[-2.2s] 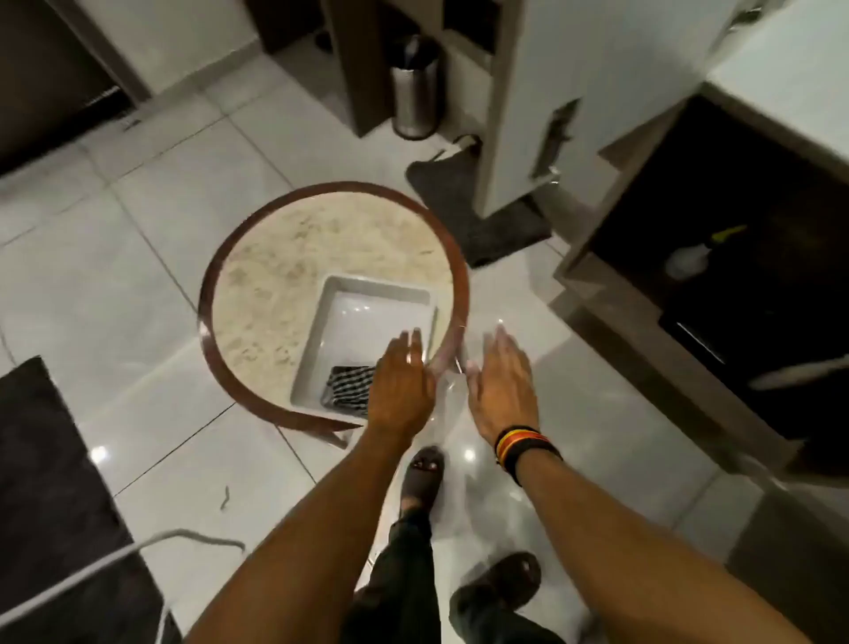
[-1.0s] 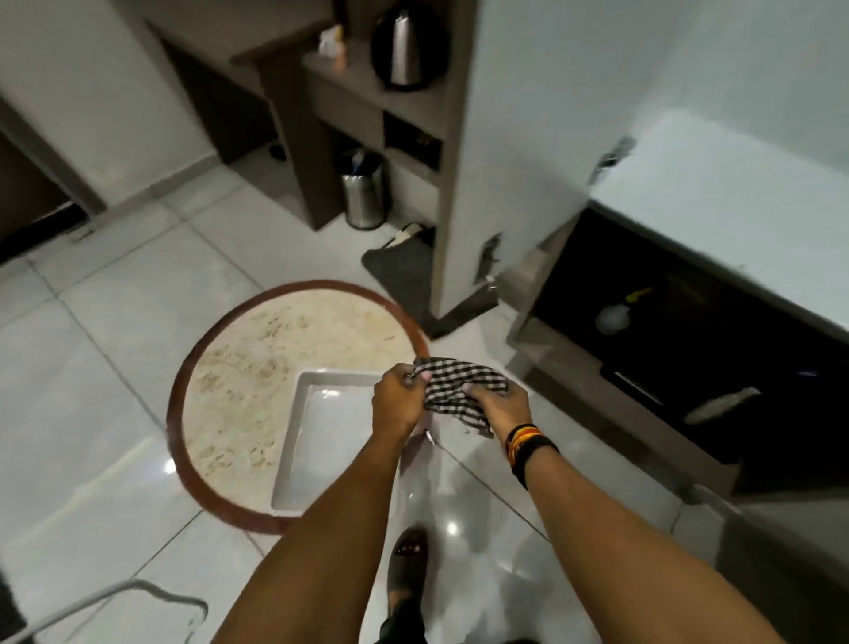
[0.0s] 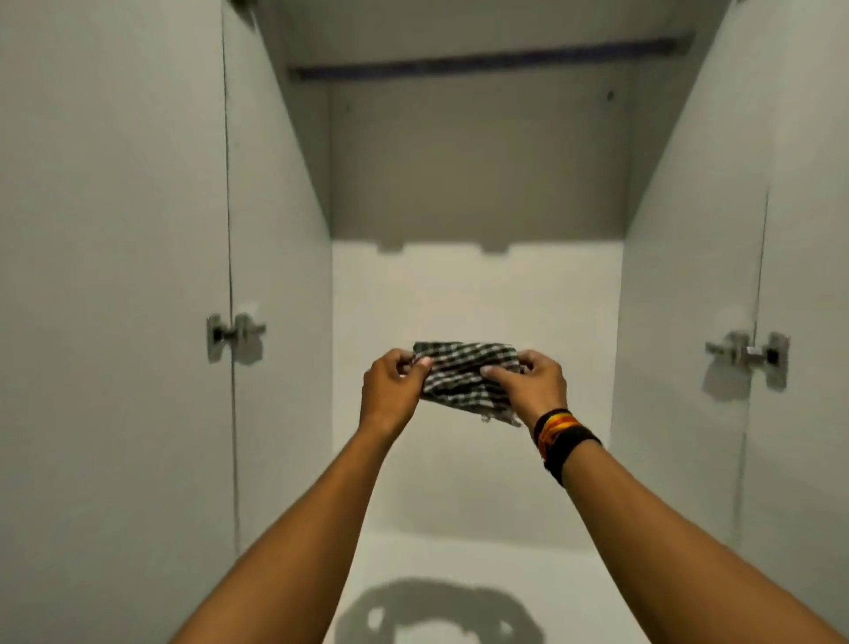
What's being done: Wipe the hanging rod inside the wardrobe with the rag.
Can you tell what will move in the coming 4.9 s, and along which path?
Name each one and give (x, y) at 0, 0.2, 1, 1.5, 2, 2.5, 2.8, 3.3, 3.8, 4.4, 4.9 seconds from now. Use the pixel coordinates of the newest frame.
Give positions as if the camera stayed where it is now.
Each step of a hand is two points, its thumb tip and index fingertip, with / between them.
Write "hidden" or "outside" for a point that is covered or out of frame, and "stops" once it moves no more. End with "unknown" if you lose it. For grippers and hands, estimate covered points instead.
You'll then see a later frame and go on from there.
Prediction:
black-and-white checkered rag: (464, 377) (464, 250) (527, 66) (469, 48) (622, 51) (523, 61) (478, 69) (489, 67) (332, 77) (502, 67) (486, 130)
left hand: (431, 356)/(424, 368) (443, 248)/(435, 260) (444, 87)/(442, 75) (442, 88)/(444, 87) (448, 81)/(444, 85) (447, 79)/(446, 70) (460, 91)/(477, 73) (458, 89)/(468, 71) (313, 102)/(310, 77) (480, 105)/(483, 71) (477, 130)/(466, 120)
right hand: (482, 371)/(496, 368) (496, 243)/(511, 241) (553, 52)/(559, 19) (463, 92)/(465, 52) (630, 74)/(634, 44) (527, 90)/(532, 67) (484, 82)/(491, 41) (541, 88)/(543, 57) (538, 94)/(539, 53) (535, 76)/(543, 72) (507, 128)/(505, 126)

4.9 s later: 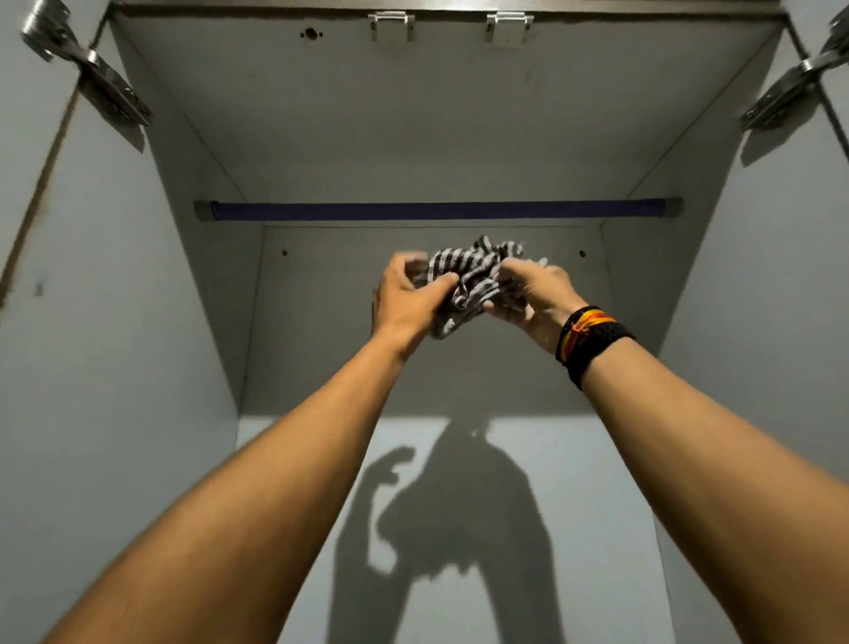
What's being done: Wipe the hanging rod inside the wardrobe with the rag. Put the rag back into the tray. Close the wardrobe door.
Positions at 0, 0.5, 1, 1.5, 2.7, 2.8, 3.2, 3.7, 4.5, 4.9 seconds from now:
black-and-white checkered rag: (471, 281) (485, 466) hidden hidden hidden hidden hidden hidden hidden hidden
wooden wardrobe door with keyhole: (833, 73) (833, 73) (833, 73) (833, 73) (833, 73) (833, 73) (833, 73) (833, 73) outside hidden
left hand: (452, 281)/(435, 270) (452, 435)/(458, 446) outside unknown
right hand: (495, 280)/(494, 278) (523, 407)/(497, 441) outside unknown

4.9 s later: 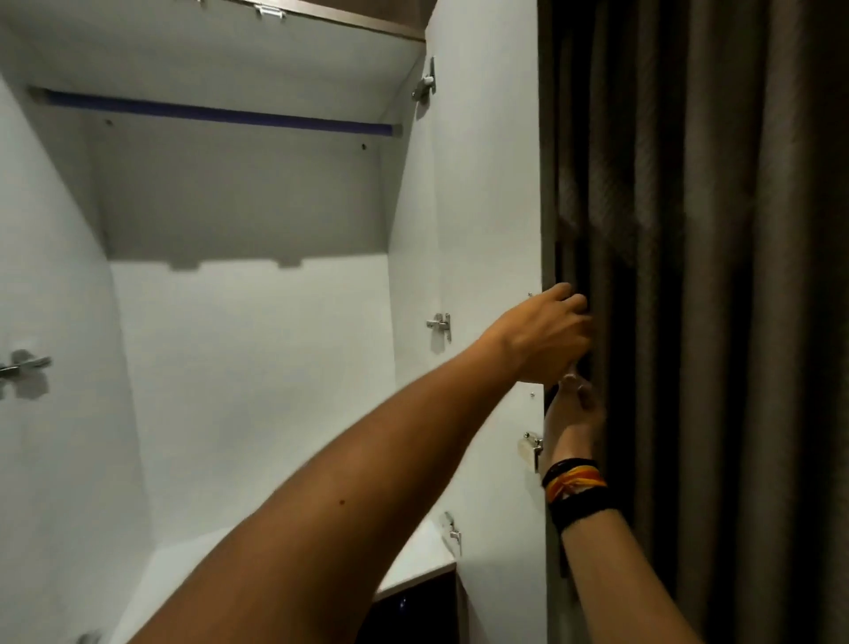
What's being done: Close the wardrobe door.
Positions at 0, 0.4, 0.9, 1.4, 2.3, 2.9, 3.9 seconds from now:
wooden wardrobe door with keyhole: (494, 299) (377, 270) (365, 262) (355, 275) (243, 265) stops
wooden wardrobe door with slide bolt: outside outside outside outside outside outside (153, 321)
left hand: (567, 366)/(567, 351) (347, 340)/(353, 338) (292, 330)/(292, 325) (290, 329)/(288, 323) outside outside (240, 359)/(239, 374)
right hand: (567, 382)/(557, 374) (352, 374)/(338, 386) (298, 356)/(282, 373) (299, 370)/(284, 365) outside outside (220, 321)/(217, 322)

